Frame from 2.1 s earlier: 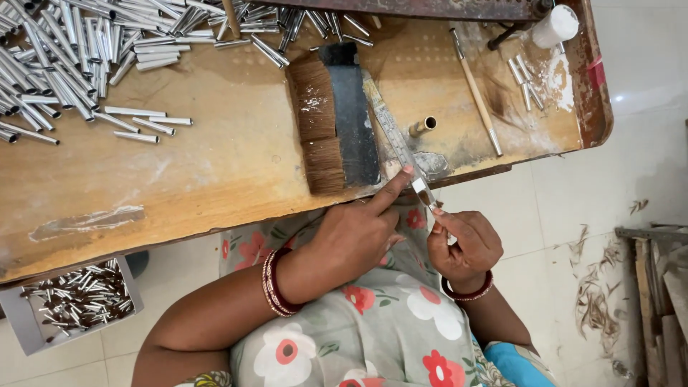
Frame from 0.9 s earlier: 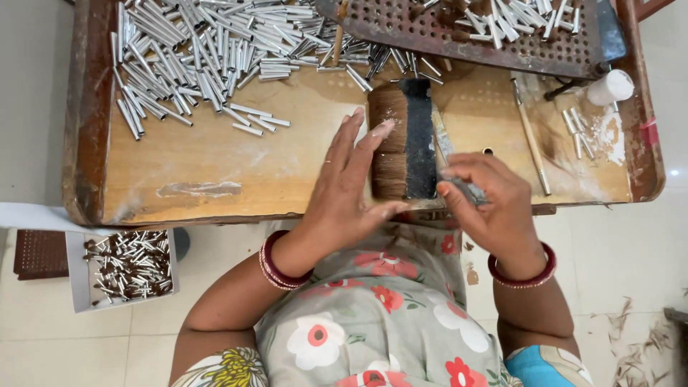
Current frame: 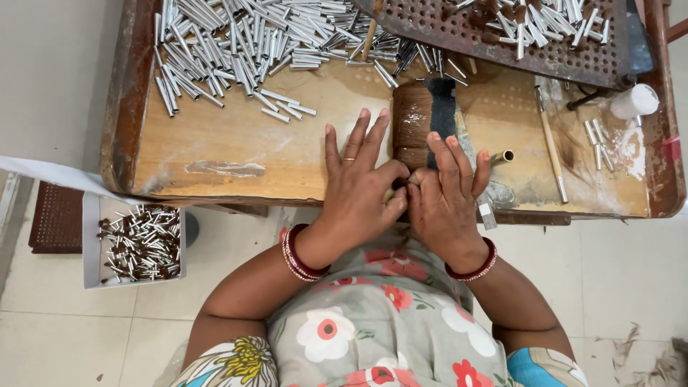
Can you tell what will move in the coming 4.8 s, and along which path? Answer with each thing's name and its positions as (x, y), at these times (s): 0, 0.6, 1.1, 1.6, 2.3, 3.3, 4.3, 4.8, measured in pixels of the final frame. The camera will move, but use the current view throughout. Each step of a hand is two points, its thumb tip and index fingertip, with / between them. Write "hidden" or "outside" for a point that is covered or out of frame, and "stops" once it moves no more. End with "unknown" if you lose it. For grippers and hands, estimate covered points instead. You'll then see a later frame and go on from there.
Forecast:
tuft of brown bristles: (410, 183) (450, 199) (516, 176) (513, 156) hidden hidden (505, 196) (486, 188)
left hand: (402, 194)/(402, 174) (447, 202)/(436, 202) (454, 159)/(446, 166) (486, 161)/(527, 113) (457, 155)/(462, 104) (411, 142)/(401, 140) (496, 187)/(489, 194) (476, 185)/(468, 193)
right hand: (413, 181)/(419, 179) (455, 205)/(461, 206) (530, 178)/(528, 175) (518, 151)/(516, 153) (490, 164)/(503, 144) (484, 160)/(502, 159) (530, 201)/(519, 193) (547, 205)/(547, 198)

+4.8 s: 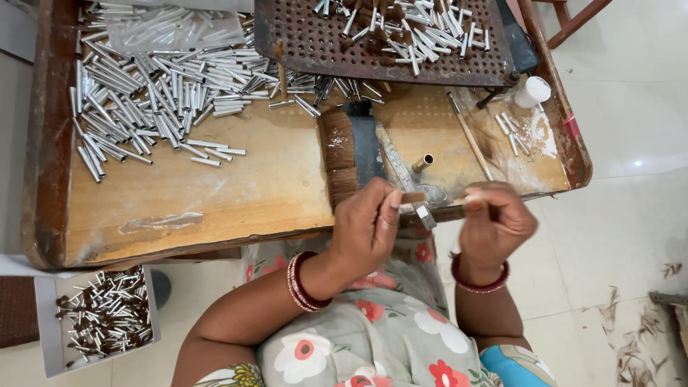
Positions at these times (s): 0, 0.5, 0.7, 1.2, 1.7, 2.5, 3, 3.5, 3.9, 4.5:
silver ferrule: hidden hidden hidden hidden (414, 230) (409, 220) (407, 220) (402, 220) (407, 224) (362, 184)
tuft of brown bristles: (412, 198) (399, 206) (391, 208) (426, 199) (430, 214) (424, 222) (422, 221) (424, 221) (426, 225) hidden
left hand: (401, 198)/(399, 205) (391, 206)/(390, 212) (376, 207)/(376, 215) (221, 101)/(219, 89) (415, 232)/(416, 229) (393, 220)/(400, 211) (391, 222)/(397, 211) (398, 223)/(395, 215) (403, 229)/(403, 218) (364, 190)/(363, 185)
right hand: (472, 201)/(473, 194) (393, 219)/(401, 203) (393, 207)/(399, 204) (430, 200)/(438, 189) (439, 215)/(438, 206) (439, 224)/(432, 213) (419, 228)/(426, 216) (414, 231)/(427, 202) (418, 273)/(431, 199) (477, 148)/(486, 145)

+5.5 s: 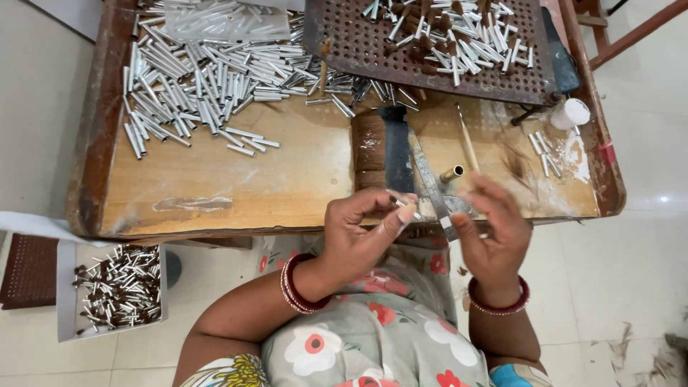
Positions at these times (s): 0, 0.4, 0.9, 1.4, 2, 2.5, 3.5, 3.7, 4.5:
silver ferrule: (405, 206) (427, 238) (422, 243) (425, 243) (457, 251) (453, 253) hidden hidden hidden
tuft of brown bristles: hidden hidden hidden (417, 227) (448, 236) (447, 237) hidden hidden hidden
left hand: (406, 212)/(407, 208) (414, 228)/(415, 221) (402, 218)/(404, 224) (427, 246)/(425, 242) (418, 278)/(413, 259) (427, 261)/(423, 253) (374, 221)/(370, 156) (394, 218)/(357, 147) (367, 217)/(363, 202)
right hand: (450, 211)/(463, 192) (428, 248)/(434, 234) (426, 254)/(433, 245) (419, 262)/(429, 259) (463, 260)/(460, 251) (458, 261)/(461, 255) (426, 182)/(436, 170) (402, 216)/(409, 205) (375, 206)/(381, 202)

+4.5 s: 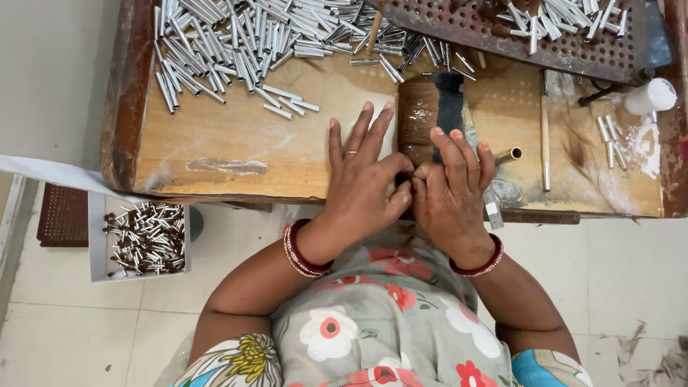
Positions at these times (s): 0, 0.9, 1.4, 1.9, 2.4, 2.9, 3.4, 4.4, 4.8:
short brass tube: (507, 156) (507, 156) (510, 158) (512, 161) (515, 164) (521, 163) (516, 160) (521, 152) (521, 152)
tuft of brown bristles: (411, 177) (467, 208) (524, 161) (521, 166) hidden hidden hidden (511, 200) (494, 200)
left hand: (406, 187)/(405, 170) (467, 210)/(459, 211) (503, 159)/(539, 109) (491, 173)/(529, 129) (462, 147)/(458, 120) (408, 135)/(398, 132) (410, 139)/(398, 133) (507, 194)/(498, 200) (495, 193)/(486, 201)
right hand: (416, 175)/(423, 173) (457, 221)/(466, 203) (539, 154)/(533, 153) (519, 165)/(522, 159) (504, 168)/(535, 150) (498, 163)/(517, 160) (493, 163)/(514, 164) (534, 208)/(523, 200) (486, 207)/(503, 194)

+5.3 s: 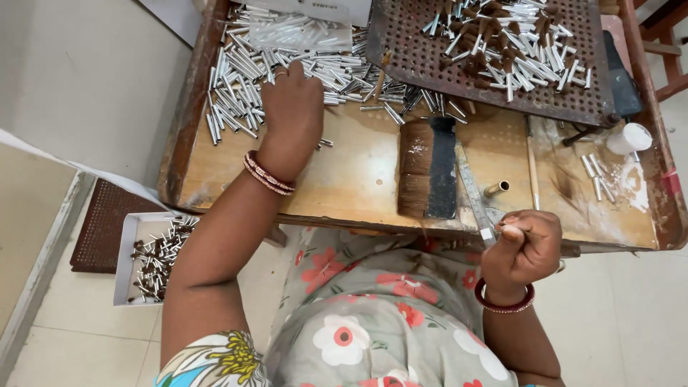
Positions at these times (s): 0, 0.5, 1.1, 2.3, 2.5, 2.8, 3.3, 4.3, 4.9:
wooden stick with metal tip: (533, 172) (533, 172) (533, 172) (533, 172) (533, 172) (548, 161) (468, 222) (565, 175) (565, 175)
silver ferrule: hidden (423, 163) (482, 235) (480, 238) (461, 222) (430, 191) (422, 186) (470, 246) (471, 247)
tuft of brown bristles: (501, 227) (496, 229) (495, 240) (493, 241) hidden hidden hidden hidden (462, 230)
left hand: (308, 99)/(309, 98) (413, 166)/(420, 151) (460, 235)/(474, 223) (466, 241)/(473, 229) (463, 234)/(465, 226) (434, 201)/(435, 194) (420, 191)/(422, 186) (457, 231)/(458, 231) (468, 251)/(470, 250)
right hand: (509, 228)/(514, 223) (506, 228)/(508, 222) (508, 242)/(503, 237) (487, 266)/(501, 219) (477, 246)/(477, 231) (551, 165)/(565, 163) (492, 241)/(502, 237) (472, 258)/(483, 250) (463, 270)/(476, 271)

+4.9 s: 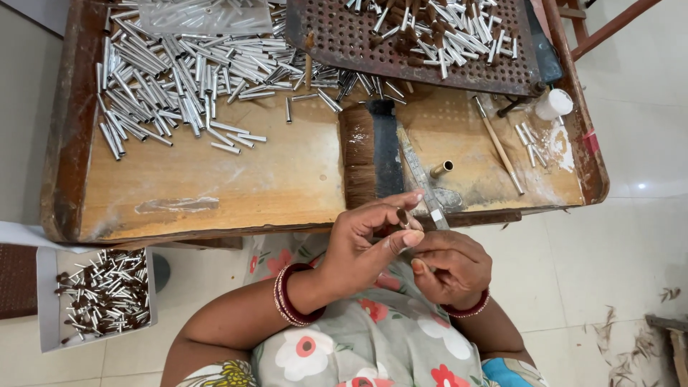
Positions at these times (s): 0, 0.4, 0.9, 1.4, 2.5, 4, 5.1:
silver ferrule: (415, 232) (452, 231) (448, 240) (450, 241) hidden hidden hidden
tuft of brown bristles: (404, 216) (447, 214) (439, 227) (443, 227) hidden hidden hidden
tuft of brown bristles: hidden hidden hidden hidden hidden (406, 220) (453, 169)
left hand: (412, 238)/(414, 236) (425, 267)/(417, 240) (415, 268)/(410, 247) (418, 267)/(406, 252) (356, 213)/(350, 153) (397, 220)/(386, 222) (433, 178)/(452, 132)
right hand: (411, 256)/(423, 254) (452, 237)/(460, 232) (455, 249)/(453, 241) (457, 247)/(456, 243) (404, 195)/(406, 180) (412, 223)/(422, 216) (454, 167)/(454, 168)

